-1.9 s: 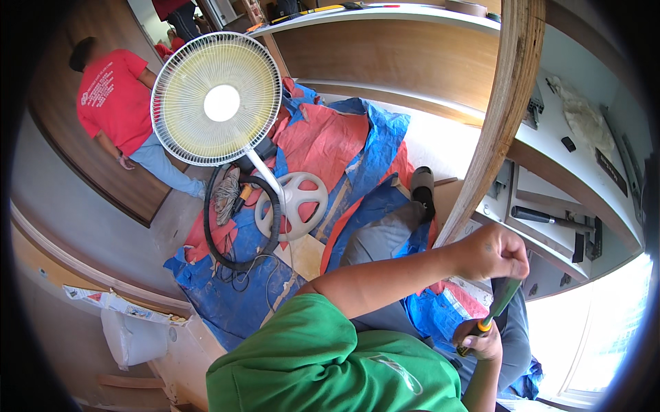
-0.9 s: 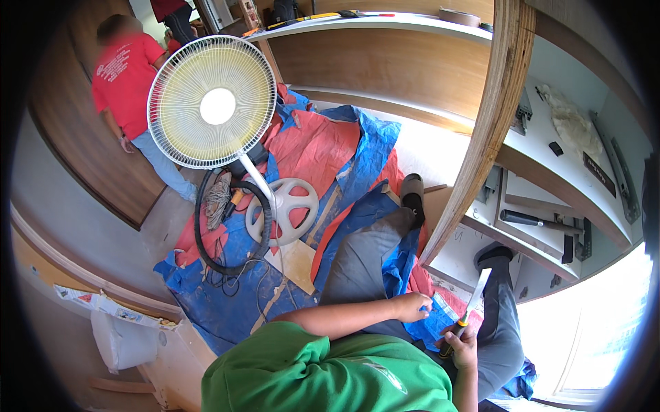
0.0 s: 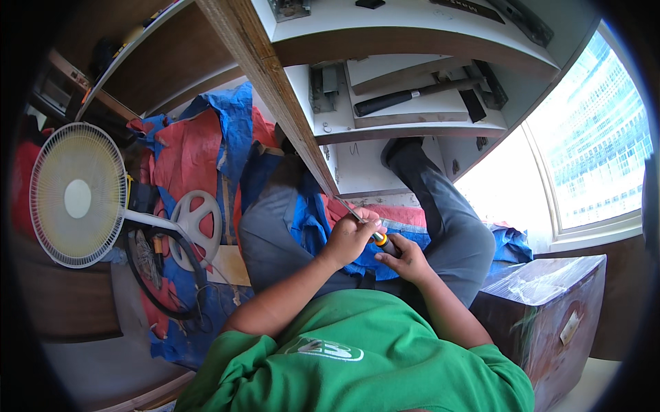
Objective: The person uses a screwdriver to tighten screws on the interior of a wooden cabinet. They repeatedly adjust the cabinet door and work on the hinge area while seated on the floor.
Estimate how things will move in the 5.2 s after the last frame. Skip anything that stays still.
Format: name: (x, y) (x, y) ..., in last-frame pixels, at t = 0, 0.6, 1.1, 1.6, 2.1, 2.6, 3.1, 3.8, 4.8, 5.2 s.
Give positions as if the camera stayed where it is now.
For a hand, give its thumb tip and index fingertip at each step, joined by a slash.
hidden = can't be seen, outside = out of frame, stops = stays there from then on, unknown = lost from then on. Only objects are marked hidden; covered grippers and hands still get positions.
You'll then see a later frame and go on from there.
wide chisel with black and yellow handle: (371, 231) (410, 143) (468, 99) (473, 91) (483, 91) (470, 87) (471, 89) (471, 90) (470, 89) (463, 87)
left hand: (377, 221)/(378, 220) (397, 120)/(403, 124) (456, 76)/(460, 98) (463, 68)/(468, 91) (470, 71)/(473, 90) (454, 66)/(459, 83) (456, 68)/(461, 89) (456, 69)/(458, 88) (461, 70)/(462, 90) (454, 67)/(455, 86)
right hand: (376, 257)/(384, 247) (432, 172)/(442, 147) (471, 115)/(488, 123) (479, 103)/(493, 112) (485, 102)/(495, 110) (474, 99)/(488, 100) (477, 103)/(492, 109) (477, 108)/(488, 109) (476, 105)/(488, 111) (469, 102)/(484, 105)

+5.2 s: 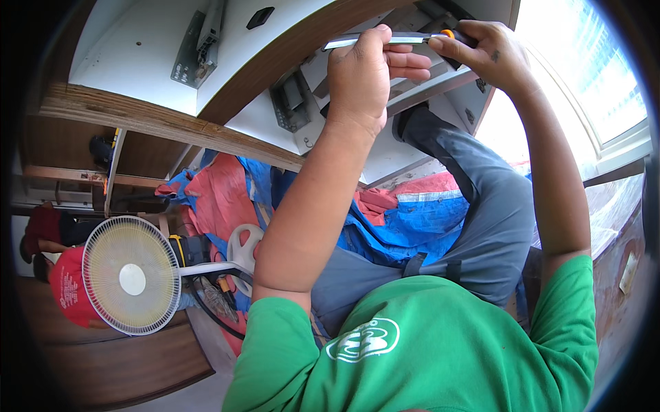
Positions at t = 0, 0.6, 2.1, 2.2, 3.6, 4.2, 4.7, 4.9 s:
wide chisel with black and yellow handle: (420, 38) (431, 46) (433, 47) (436, 45) (493, 73) (520, 118) (509, 100) (500, 103)
left hand: (389, 26)/(407, 43) (394, 35)/(412, 53) (390, 36)/(410, 52) (393, 36)/(412, 52) (357, 73)/(357, 55) (367, 48)/(368, 22) (331, 62)/(339, 36) (353, 42)/(371, 11)
right hand: (435, 52)/(460, 44) (436, 55)/(463, 58) (431, 56)/(461, 59) (433, 52)/(462, 57) (493, 81)/(494, 102) (520, 131)/(497, 146) (511, 103)/(484, 109) (503, 100)/(477, 93)

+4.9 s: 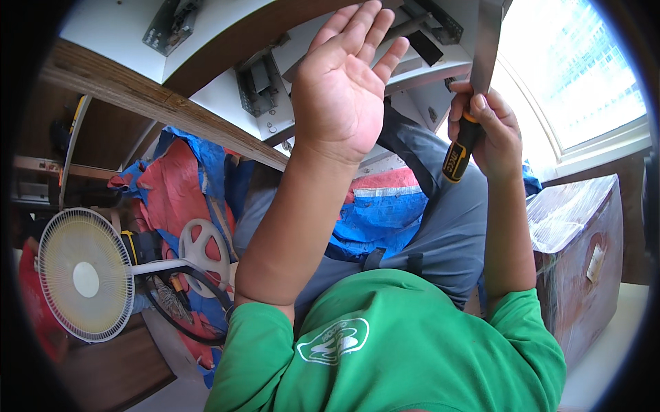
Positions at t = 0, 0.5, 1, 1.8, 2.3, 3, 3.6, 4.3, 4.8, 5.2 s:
wide chisel with black and yellow handle: (475, 98) (432, 59) (413, 33) hidden hidden hidden (396, 24) (397, 24) stops
left hand: (347, 17)/outside outside outside outside outside outside outside outside outside outside
right hand: (480, 96)/(453, 87) (434, 74)/(416, 52) (417, 35)/(423, 33) (407, 20)/(415, 28) (412, 20)/(422, 30) (404, 23)/(415, 32) (396, 25)/(410, 34) (393, 27)/(404, 33) stops

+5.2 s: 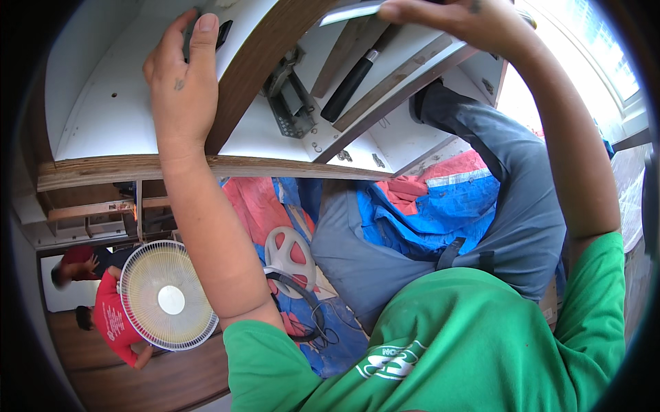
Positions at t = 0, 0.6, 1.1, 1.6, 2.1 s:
wide chisel with black and yellow handle: (402, 6) (396, 8) (399, 5) (401, 14) (368, 37)
right hand: (388, 18)/(415, 14) (385, 20)/(415, 16) (374, 24)/(404, 16) (370, 26)/(404, 20) (345, 57)/(391, 44)

